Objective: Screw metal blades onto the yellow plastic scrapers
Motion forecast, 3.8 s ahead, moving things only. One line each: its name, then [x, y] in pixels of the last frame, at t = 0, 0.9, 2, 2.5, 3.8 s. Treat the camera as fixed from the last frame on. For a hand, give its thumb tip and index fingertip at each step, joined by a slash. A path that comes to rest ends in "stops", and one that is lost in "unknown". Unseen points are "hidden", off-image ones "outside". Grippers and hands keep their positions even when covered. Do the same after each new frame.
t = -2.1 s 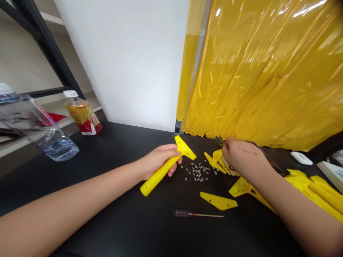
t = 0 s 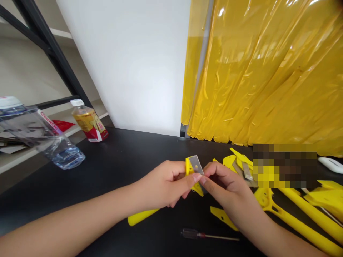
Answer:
yellow plastic scraper handle: [163, 198] [162, 195] [166, 211] hidden [170, 190]
metal blade: [198, 170] [191, 164] [200, 169] hidden [196, 152]
yellow plastic cover plate: [224, 217] [225, 220] [198, 180] [199, 182] [194, 159]
left hand: [201, 176]/[190, 192] [193, 161]/[188, 177] [199, 171]/[197, 187] [194, 186]/[188, 188] [195, 159]/[196, 169]
right hand: [199, 176]/[205, 185] [239, 223]/[236, 224] [197, 177]/[209, 185] [196, 185]/[210, 202] [205, 166]/[209, 177]

